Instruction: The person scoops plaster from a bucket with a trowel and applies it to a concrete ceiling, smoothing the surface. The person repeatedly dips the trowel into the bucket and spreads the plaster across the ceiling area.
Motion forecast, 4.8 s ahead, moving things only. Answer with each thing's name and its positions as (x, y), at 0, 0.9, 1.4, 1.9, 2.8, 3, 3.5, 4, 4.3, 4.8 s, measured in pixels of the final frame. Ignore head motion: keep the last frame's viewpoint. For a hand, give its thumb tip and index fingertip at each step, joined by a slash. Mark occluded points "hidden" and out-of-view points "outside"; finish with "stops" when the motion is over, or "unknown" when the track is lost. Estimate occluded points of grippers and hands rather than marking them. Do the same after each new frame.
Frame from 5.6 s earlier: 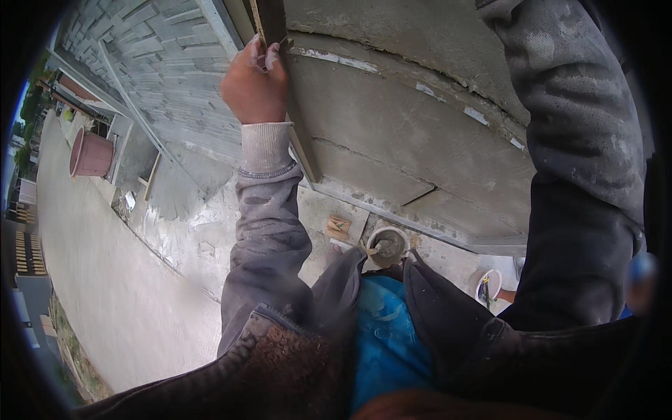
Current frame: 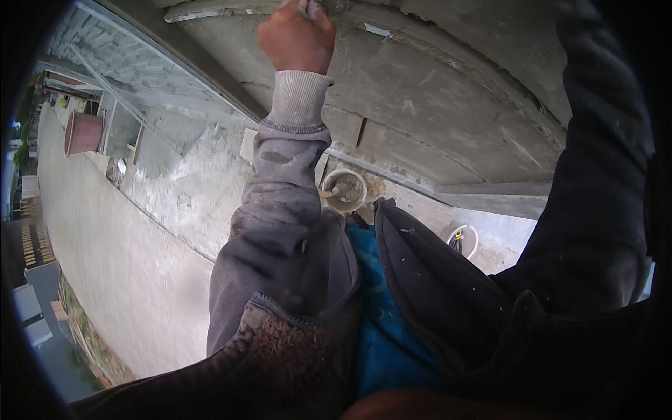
flat brown wooden strip: hidden outside outside (252, 71) (311, 165) (319, 164) (326, 161) (325, 162) (340, 167) (341, 172)
metal trowel with wooden handle: (336, 191) (336, 191) (336, 191) (336, 191) (338, 196) (341, 207) (331, 201) (335, 203) stops
left hand: outside (364, 11)/(352, 4) (319, 19)/(310, 17) (284, 112)/(274, 104) (319, 182)/(318, 175) (326, 183)/(326, 176) stops

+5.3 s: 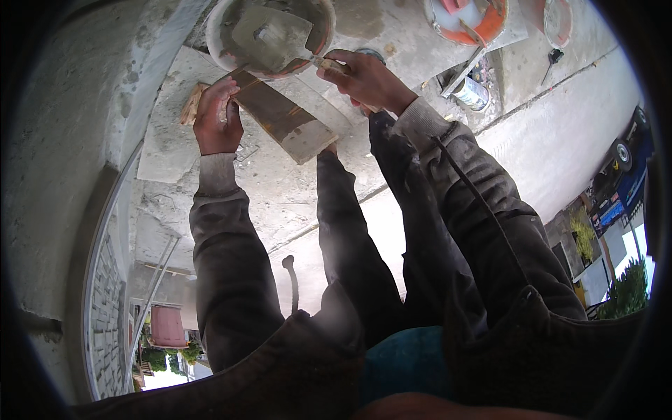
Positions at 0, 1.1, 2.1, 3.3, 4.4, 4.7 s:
flat brown wooden strip: (281, 115) (241, 85) (242, 62) (219, 80) (254, 97) (260, 96)
metal trowel with wooden handle: (297, 48) (288, 63) (300, 40) (321, 59) (302, 65) (307, 58)
left hand: (233, 100)/(230, 82) (260, 82)/(254, 85) (264, 62)/(251, 80) (234, 74)/(220, 74) (242, 113)/(258, 80) (235, 114)/(263, 86)
right hand: (322, 71)/(329, 71) (286, 101)/(285, 114) (312, 76)/(329, 51) (341, 116)/(336, 121) (315, 106)/(322, 89) (315, 91)/(326, 78)

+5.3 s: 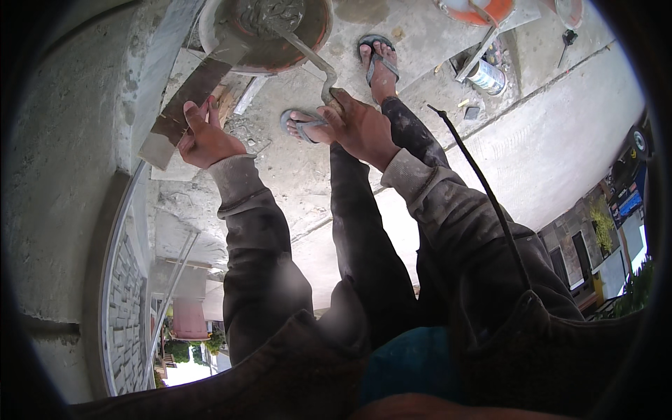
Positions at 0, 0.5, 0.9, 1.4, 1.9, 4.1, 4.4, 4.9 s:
flat brown wooden strip: (192, 98) (203, 107) (211, 100) (208, 107) (191, 220) hidden hidden hidden
metal trowel with wooden handle: (313, 58) (273, 74) (300, 43) (293, 51) (292, 37) stops
left hand: (183, 106)/(201, 110) (208, 102)/(223, 101) (199, 107)/(215, 109) (206, 111)/(226, 119) (193, 235)/(212, 243) unknown
right hand: (321, 111)/(333, 91) (299, 114)/(303, 96) (314, 79)/(322, 64) (314, 84)/(321, 78) (311, 157)/(317, 128) unknown

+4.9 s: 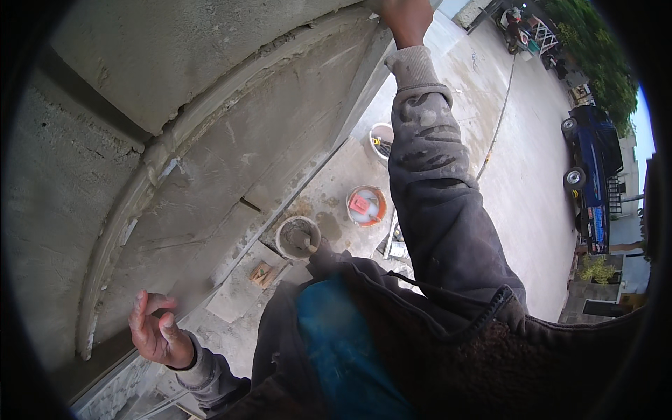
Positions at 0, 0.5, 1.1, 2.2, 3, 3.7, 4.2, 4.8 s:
left hand: (168, 318)/(134, 290) (174, 311)/(162, 290) (177, 313)/(168, 295) (194, 328)/(188, 312) (196, 335)/(192, 317) (203, 331)/(197, 313) stops
right hand: outside outside outside (263, 23)/outside (199, 69)/(227, 33) (181, 90)/(201, 51) (170, 100)/(187, 62) (164, 110)/(182, 69)

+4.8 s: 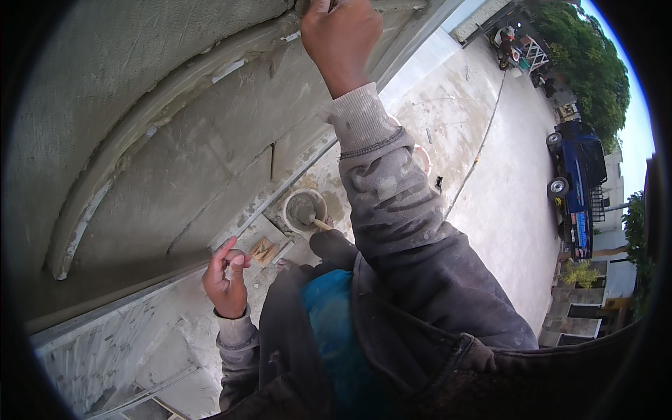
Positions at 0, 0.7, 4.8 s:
right hand: outside outside (67, 198)/(72, 188)

